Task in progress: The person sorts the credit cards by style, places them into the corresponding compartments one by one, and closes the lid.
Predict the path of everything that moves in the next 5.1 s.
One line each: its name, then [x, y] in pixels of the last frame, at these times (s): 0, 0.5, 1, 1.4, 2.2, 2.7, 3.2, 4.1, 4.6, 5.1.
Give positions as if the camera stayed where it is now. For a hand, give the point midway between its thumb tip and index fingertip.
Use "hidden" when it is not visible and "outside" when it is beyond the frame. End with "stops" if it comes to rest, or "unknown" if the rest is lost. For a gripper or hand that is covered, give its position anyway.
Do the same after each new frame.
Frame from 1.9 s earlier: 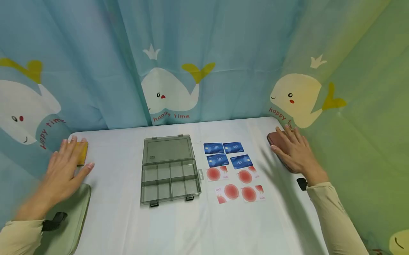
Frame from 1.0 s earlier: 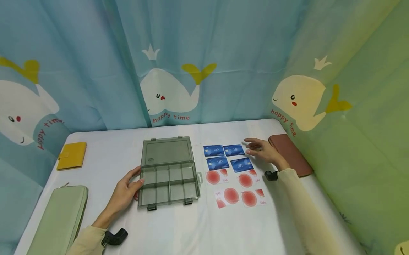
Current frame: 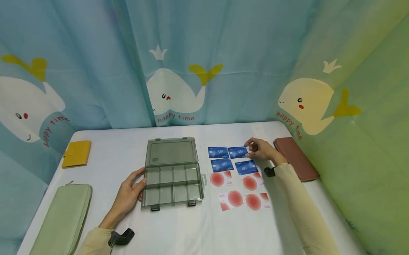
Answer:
blue VIP card: [238, 152] [239, 151] [242, 147] [245, 144] [231, 142] [208, 147] [193, 150] [172, 161] [165, 164] [161, 169]
left hand: [154, 174] [155, 174] [154, 174] [154, 174] [154, 173] [154, 173] [154, 177] [155, 186] stops
right hand: [254, 151] [256, 150] [256, 145] [259, 144] [246, 143] [224, 147] [209, 151] [188, 160] [181, 163] [177, 168]

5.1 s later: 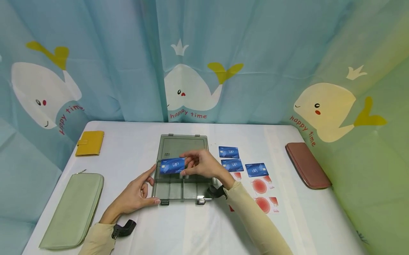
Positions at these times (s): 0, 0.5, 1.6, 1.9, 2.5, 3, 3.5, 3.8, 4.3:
right hand: [188, 165] [186, 170] [184, 172] [185, 172] [187, 173] [202, 162] [236, 139] [245, 139] [244, 148]

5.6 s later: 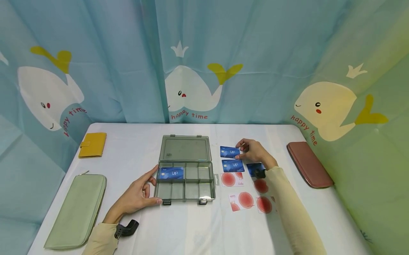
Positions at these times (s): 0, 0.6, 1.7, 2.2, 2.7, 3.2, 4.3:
blue VIP card: [230, 152] [232, 150] [225, 148] [213, 156] [205, 164] [199, 169] [200, 170]
right hand: [244, 152] [246, 151] [241, 149] [229, 156] [220, 164] [214, 168] [214, 170]

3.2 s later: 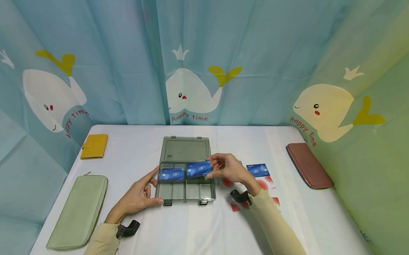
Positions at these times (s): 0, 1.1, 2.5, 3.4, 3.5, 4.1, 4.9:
right hand: [214, 169] [214, 170] [212, 171] [233, 169] [239, 170] [249, 181] [249, 182]

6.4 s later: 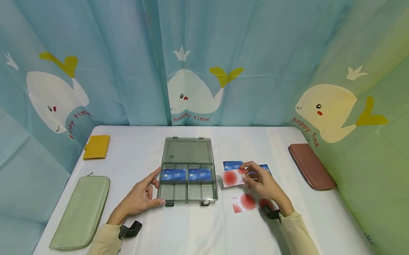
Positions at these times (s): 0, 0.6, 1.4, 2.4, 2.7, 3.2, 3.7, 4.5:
white card with red circle: [234, 178] [218, 175] [192, 179] [176, 184] [174, 185] [175, 188] stops
right hand: [249, 175] [235, 175] [208, 179] [190, 184] [189, 185] [189, 188] [188, 189] [186, 191]

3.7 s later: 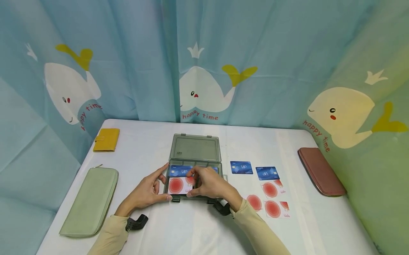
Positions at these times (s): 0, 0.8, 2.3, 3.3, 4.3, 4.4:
right hand: [195, 188] [192, 189] [223, 178] [292, 190] [287, 191] [286, 192]

